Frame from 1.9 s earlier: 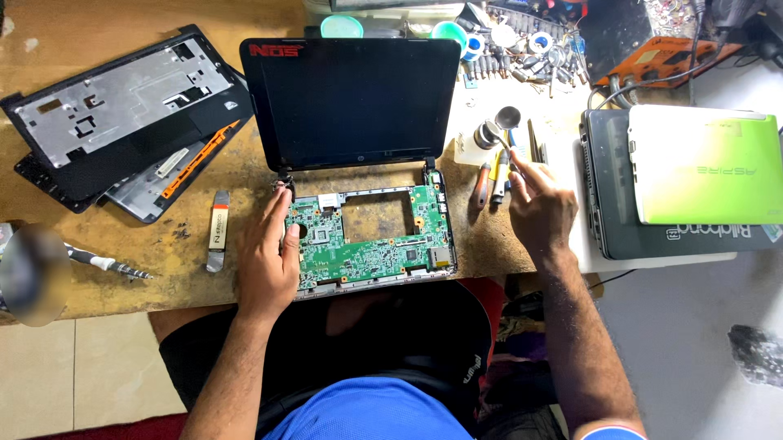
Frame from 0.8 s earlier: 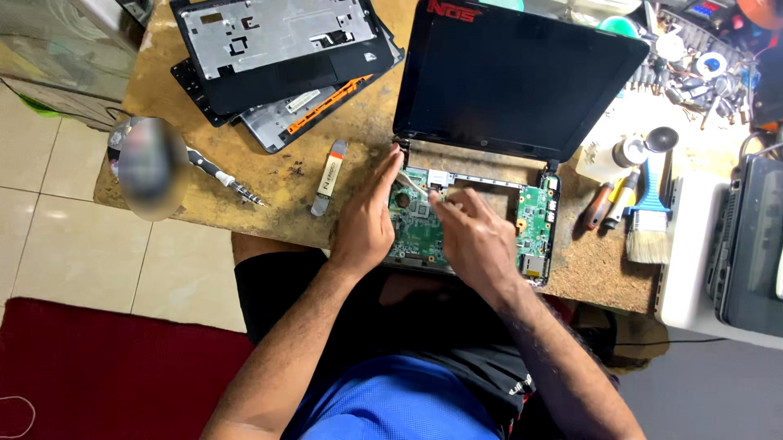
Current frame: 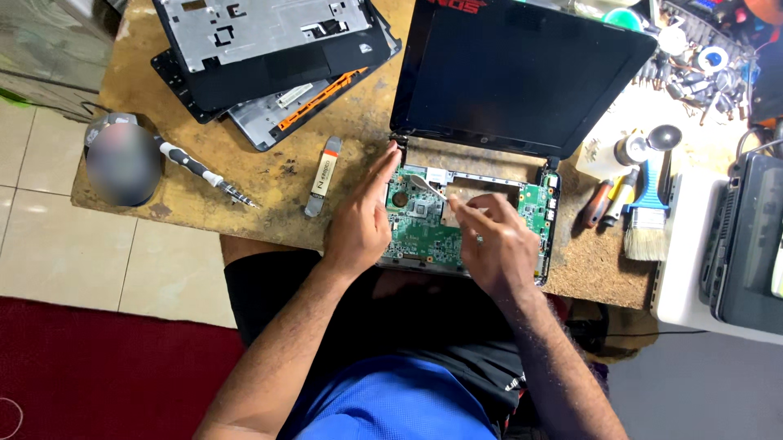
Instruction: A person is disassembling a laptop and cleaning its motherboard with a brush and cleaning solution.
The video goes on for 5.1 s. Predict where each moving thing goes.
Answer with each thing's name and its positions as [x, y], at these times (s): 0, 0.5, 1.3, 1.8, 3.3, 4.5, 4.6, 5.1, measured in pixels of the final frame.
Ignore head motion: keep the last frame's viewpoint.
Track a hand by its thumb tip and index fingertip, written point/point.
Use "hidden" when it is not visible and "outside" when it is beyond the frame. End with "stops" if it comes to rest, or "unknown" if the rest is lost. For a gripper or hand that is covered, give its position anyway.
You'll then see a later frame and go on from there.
white and yellow toothbrush: [443, 198] [425, 243] [442, 252] [449, 206] [585, 228] [504, 262] [491, 267] [519, 277]
left hand: [378, 197]/[399, 151] [376, 189]/[399, 146] [381, 195]/[404, 156] [392, 194]/[405, 155] [418, 207]/[409, 165] stops
right hand: [464, 218]/[449, 205] [448, 252]/[436, 250] [464, 257]/[447, 258] [474, 221]/[458, 222] [575, 251]/[564, 248] [515, 282]/[502, 275] [514, 282]/[501, 276] [543, 293]/[532, 283]

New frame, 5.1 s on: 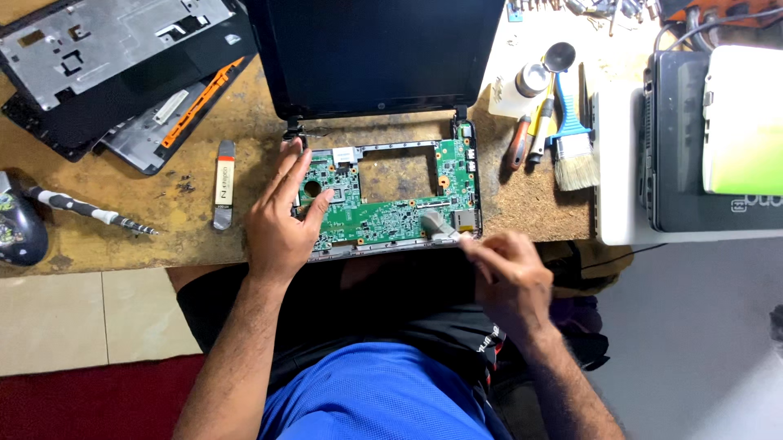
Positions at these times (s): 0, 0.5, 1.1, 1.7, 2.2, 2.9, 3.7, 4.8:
white and yellow toothbrush: [459, 238] [450, 238] [469, 235] [469, 220] [471, 220] [563, 97] [487, 172] [482, 161]
right hand: [485, 248]/[471, 242] [471, 245]/[461, 247] [484, 248]/[474, 247] [485, 236]/[471, 231] [492, 236]/[484, 231] [569, 122]/[569, 108] [494, 196]/[491, 192] [496, 183]/[487, 170]

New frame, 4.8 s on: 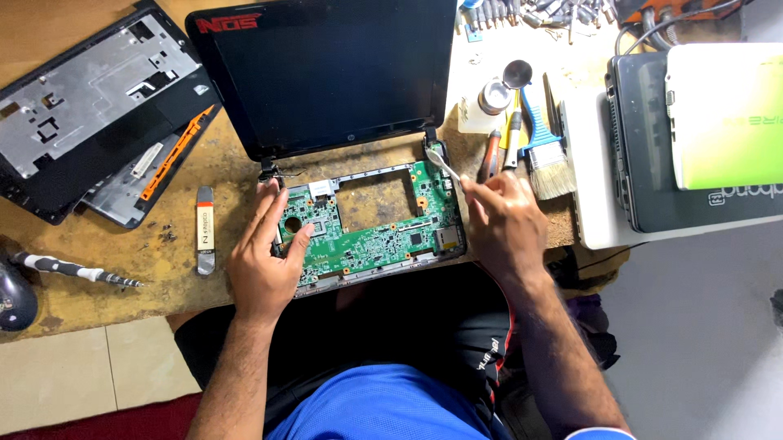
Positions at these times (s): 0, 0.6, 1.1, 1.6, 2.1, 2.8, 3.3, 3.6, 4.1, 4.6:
white and yellow toothbrush: [458, 178] [473, 214] [466, 214] [465, 231] [469, 222] [447, 224] [525, 114] [522, 113] [523, 110] [463, 194]
right hand: [474, 198]/[463, 187] [488, 238]/[481, 237] [481, 236]/[474, 230] [483, 244]/[476, 238] [489, 222]/[477, 222] [474, 223]/[460, 225] [542, 130]/[532, 118] [536, 131]/[529, 118] [535, 132]/[533, 118] [475, 192]/[474, 186]

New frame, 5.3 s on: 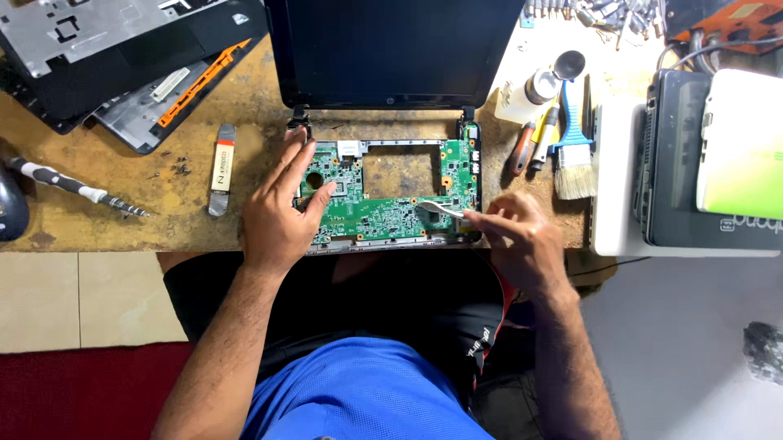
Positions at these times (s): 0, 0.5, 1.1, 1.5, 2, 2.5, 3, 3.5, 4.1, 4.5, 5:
white and yellow toothbrush: [459, 215] [496, 207] [468, 223] [475, 231] [415, 230] [363, 235] [353, 202] [339, 175] [383, 183] [380, 190] [554, 154]
left hand: [336, 185]/[314, 147] [333, 184]/[310, 145] [335, 184]/[314, 144] [334, 184]/[313, 144] [336, 184]/[315, 144] [317, 177]/[312, 141] [286, 174]/[307, 141] [279, 179]/[306, 138] [281, 176]/[306, 137] [282, 177]/[307, 139] [284, 183]/[311, 141]
right hand: [486, 222]/[473, 223] [515, 217]/[504, 215] [492, 236]/[479, 231] [493, 240]/[481, 235] [442, 237]/[424, 236] [394, 239]/[375, 241] [382, 209]/[355, 208] [371, 185]/[348, 178] [411, 197]/[389, 190] [413, 194]/[394, 190] [546, 168]/[558, 155]

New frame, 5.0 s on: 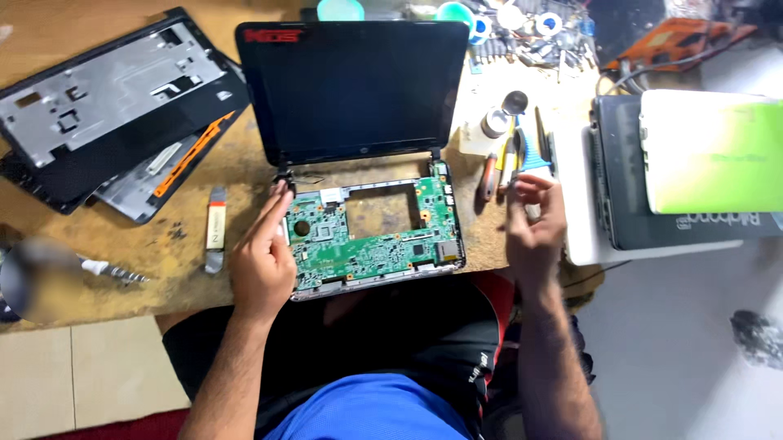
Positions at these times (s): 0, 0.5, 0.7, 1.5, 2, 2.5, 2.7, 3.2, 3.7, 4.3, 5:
white and yellow toothbrush: [514, 177] [516, 135] hidden hidden hidden hidden hidden hidden hidden hidden hidden
small solvent bottle with metal flip cap: [485, 132] [485, 132] [485, 132] [481, 136] [509, 89] [529, 70] stops
left hand: [271, 231]/[292, 191] [274, 223]/[293, 190] [273, 224]/[294, 191] [270, 227]/[292, 189] [274, 235]/[291, 193] [272, 231]/[286, 191] [272, 230]/[286, 189] [277, 233]/[287, 189] [275, 225]/[291, 191] [274, 227]/[292, 194] [277, 252]/[290, 229]
right hand: [509, 191]/[518, 178] [515, 151]/[525, 139] [523, 128]/[523, 119] [494, 135]/[493, 127] [502, 84]/[523, 56] [517, 67]/[538, 43] [509, 68]/[542, 29] [505, 90]/[544, 54] [424, 267]/[419, 233] [509, 186]/[515, 171] [418, 262]/[404, 228]

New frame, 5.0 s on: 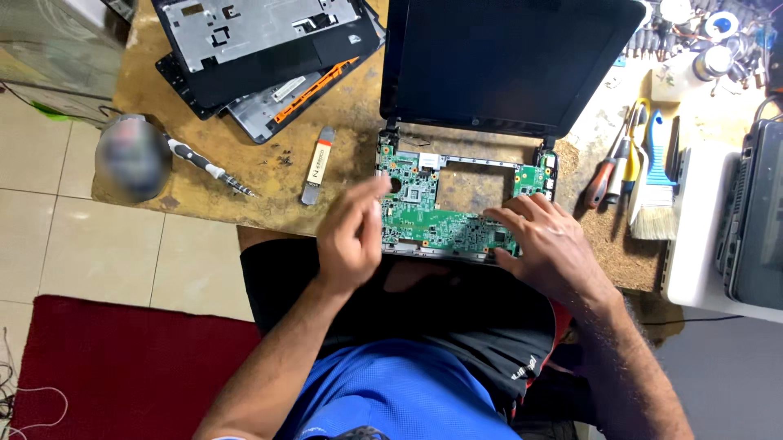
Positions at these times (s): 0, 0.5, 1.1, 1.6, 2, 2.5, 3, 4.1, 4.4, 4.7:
green laptop motherboard: [459, 222] [459, 221] [479, 216] [560, 164] [546, 173] [588, 174] [644, 188] [515, 166] [494, 171] [480, 179]
black laptop screen and chassis: [476, 116] [476, 116] [476, 116] [476, 116] [476, 116] [454, 114] [294, 9] outside stops
left hand: [370, 203]/[389, 183] [424, 261]/[440, 260] [418, 258]/[427, 254] [440, 265]/[443, 248] [363, 103]/[368, 90] [375, 53]/[375, 56] [200, 51]/[213, 49] [235, 26]/[223, 40] [369, 132]/[358, 110] [400, 189]/[391, 154]
right hand: [497, 251]/[491, 214] [503, 262]/[489, 214] [541, 269]/[516, 211] [549, 253]/[529, 198] [543, 239]/[503, 195] [577, 242]/[541, 195] [626, 252]/[588, 197] [541, 201]/[531, 175] [518, 176]/[501, 138] [501, 180]/[491, 152]

